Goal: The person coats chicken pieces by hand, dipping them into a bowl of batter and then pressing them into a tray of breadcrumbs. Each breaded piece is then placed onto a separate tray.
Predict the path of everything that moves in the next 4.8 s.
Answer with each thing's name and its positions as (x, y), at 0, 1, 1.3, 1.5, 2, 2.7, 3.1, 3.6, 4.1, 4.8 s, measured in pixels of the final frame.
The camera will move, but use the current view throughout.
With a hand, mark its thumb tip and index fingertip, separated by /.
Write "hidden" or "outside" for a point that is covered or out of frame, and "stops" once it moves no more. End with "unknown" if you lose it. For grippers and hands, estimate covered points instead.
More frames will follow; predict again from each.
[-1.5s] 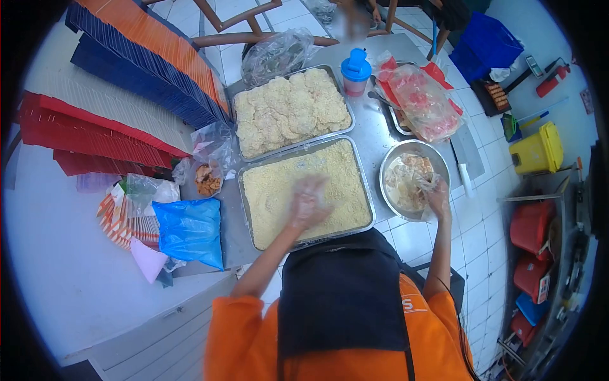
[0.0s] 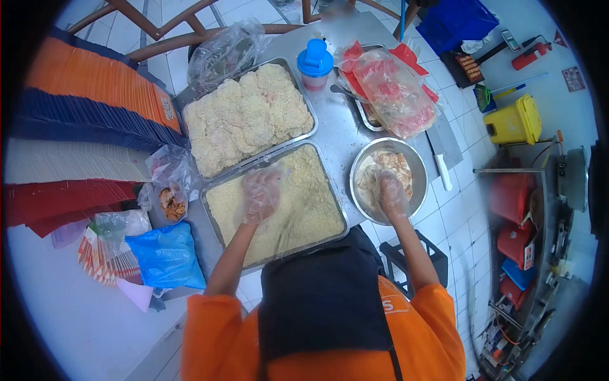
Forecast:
chicken piece: hidden hidden (259, 231) (275, 211) (292, 211) (288, 209) (300, 187) (304, 189) hidden hidden
left hand: (279, 187)/(278, 168) (262, 189)/(250, 179) (276, 222)/(268, 197) (280, 222)/(276, 194) (280, 234)/(259, 207) (295, 205)/(282, 189) (329, 198)/(320, 162) (328, 202)/(326, 168) (316, 172)/(307, 144) (316, 173)/(320, 150)
right hand: (383, 185)/(382, 174) (393, 184)/(390, 172) (391, 190)/(391, 175) (392, 192)/(392, 177) (392, 197)/(391, 183) (394, 189)/(394, 174) (391, 185)/(394, 169) (394, 191)/(398, 178) (389, 192)/(395, 177) (390, 185)/(396, 171)

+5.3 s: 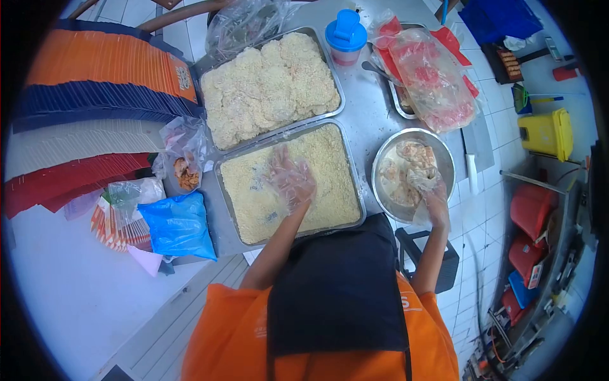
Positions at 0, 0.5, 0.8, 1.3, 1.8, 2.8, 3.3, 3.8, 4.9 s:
chicken piece: (301, 179) (307, 179) (311, 189) (306, 185) (258, 182) (252, 84) (251, 107) stops
chicken piece: hidden hidden hidden hidden hidden (419, 173) (403, 192) (309, 190) (311, 183)
left hand: (305, 160)/(285, 143) (303, 160)/(290, 145) (313, 173)/(296, 160) (313, 197)/(308, 178) (261, 197)/(257, 179) (285, 95)/(265, 65) (257, 122)/(235, 94) (292, 226)/(280, 187) (326, 199)/(300, 165)
right hand: (417, 182)/(427, 168) (418, 184)/(429, 167) (417, 188)/(424, 172) (415, 188)/(426, 173) (413, 186)/(422, 170) (416, 187)/(423, 173) (395, 213)/(396, 191) (319, 176)/(317, 163) (425, 188)/(426, 176)

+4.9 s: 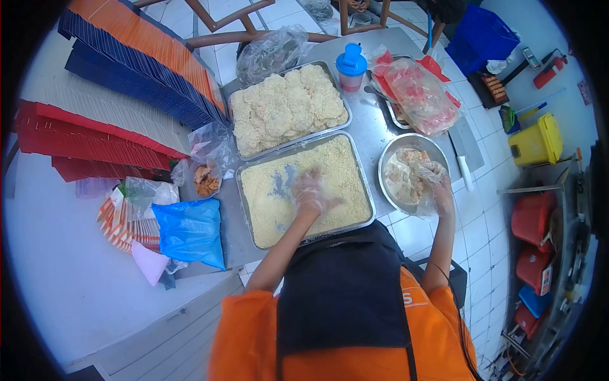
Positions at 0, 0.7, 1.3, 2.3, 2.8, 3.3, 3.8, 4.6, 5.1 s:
chicken piece: (324, 189) (321, 183) (327, 164) hidden hidden (307, 175) (306, 168) (303, 186) (290, 187)
left hand: (339, 197)/(316, 167) (295, 198)/(282, 181) (349, 164)/(338, 142) (342, 151)/(338, 136) (327, 154)/(326, 146) (313, 160)/(312, 151) (319, 159)/(314, 151) (291, 180)/(289, 175) (353, 205)/(353, 184)
right hand: (424, 171)/(423, 163) (416, 164)/(416, 156) (426, 170)/(427, 164) (418, 176)/(423, 163) (414, 177)/(421, 167) (418, 182)/(425, 173) (415, 181)/(421, 172) (413, 183)/(422, 176) (412, 175)/(416, 163)

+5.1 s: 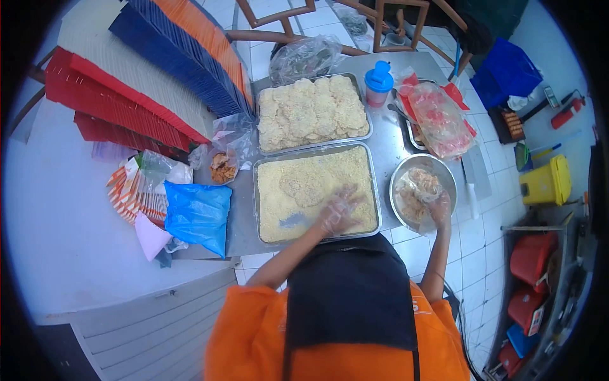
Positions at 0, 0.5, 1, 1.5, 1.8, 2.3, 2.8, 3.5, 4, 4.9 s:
chicken piece: (304, 187) (301, 188) (310, 175) (320, 171) (318, 172) (315, 173) (312, 175) (309, 195) (302, 185) (271, 105)
left hand: (362, 214)/(365, 193) (328, 193)/(323, 182) (327, 175)/(327, 159) (340, 185)/(347, 162) (323, 180)/(327, 158) (327, 177)/(335, 159) (325, 172)/(330, 162) (299, 183)/(289, 175) (305, 188)/(297, 175) (290, 113)/(283, 90)
right hand: (421, 194)/(427, 183) (423, 195)/(431, 188) (412, 197)/(417, 190) (425, 191)/(427, 184) (434, 196)/(433, 188) (425, 191)/(428, 185) (429, 187)/(430, 183) (423, 194)/(429, 181) (424, 198)/(433, 188) (426, 203)/(431, 194)

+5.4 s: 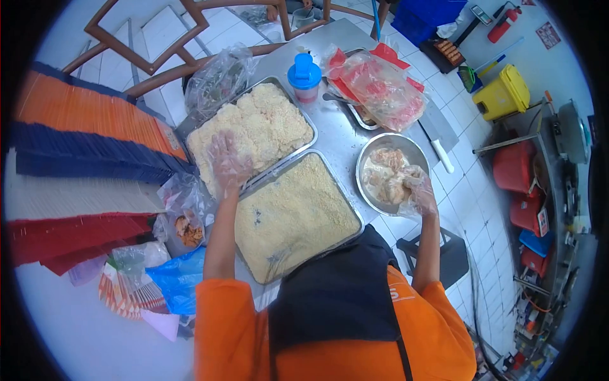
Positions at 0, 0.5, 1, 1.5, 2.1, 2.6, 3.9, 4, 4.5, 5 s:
chicken piece: (223, 157) (217, 178) stops
chicken piece: (398, 189) (314, 215) (297, 218) (296, 216) (301, 212) (302, 203) (286, 212) (286, 212) (282, 203) (293, 191)
left hand: (248, 154)/(228, 128) (272, 224)/(259, 208) (294, 244)/(264, 222) (304, 244)/(273, 216) (302, 243)/(275, 216) (307, 229)/(279, 213) (290, 229)/(263, 209) (287, 228)/(265, 212) (308, 195)/(291, 180) (317, 194)/(307, 166)
right hand: (406, 177)/(405, 169) (315, 211)/(314, 204) (322, 204)/(317, 198) (294, 207)/(288, 195) (297, 207)/(293, 204) (371, 156)/(365, 146) (398, 178)/(396, 168) stops

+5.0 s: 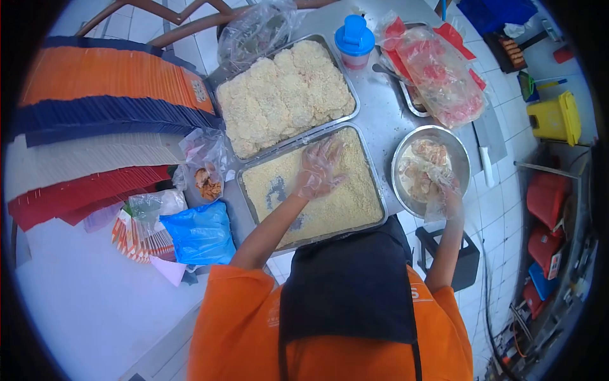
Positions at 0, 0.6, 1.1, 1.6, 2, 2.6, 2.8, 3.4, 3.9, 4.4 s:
chicken piece: (322, 164) (322, 160) (313, 192) (310, 194) (313, 190) (328, 176) (326, 174) (322, 167) (305, 190) (303, 198)
left hand: (346, 173)/(342, 141) (333, 168)/(324, 144) (321, 188)/(310, 179) (302, 185)/(294, 187) (335, 198)/(332, 173) (344, 193)/(357, 170) (340, 188)/(352, 169) (336, 175)/(340, 152) (359, 197)/(351, 174) (315, 201)/(309, 191)
right hand: (438, 179)/(440, 168) (442, 181)/(444, 171) (450, 182)/(450, 170) (451, 179)/(449, 167) (448, 176)/(448, 164) (453, 180)/(449, 175) (457, 182)/(455, 176) (441, 177)/(440, 168) (448, 179)/(449, 168) (445, 177)/(449, 162)

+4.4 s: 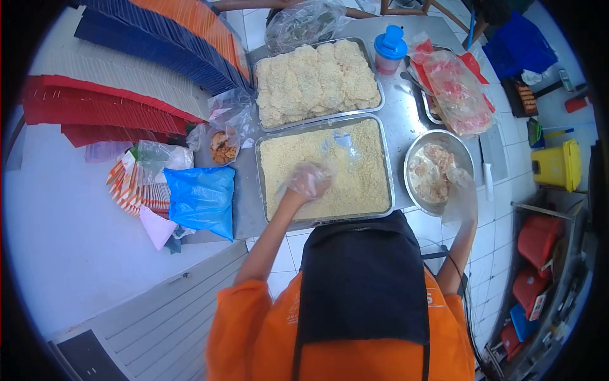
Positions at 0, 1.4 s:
chicken piece: (316, 177) (328, 156)
left hand: (330, 176)/(325, 168) (344, 152)/(344, 133)

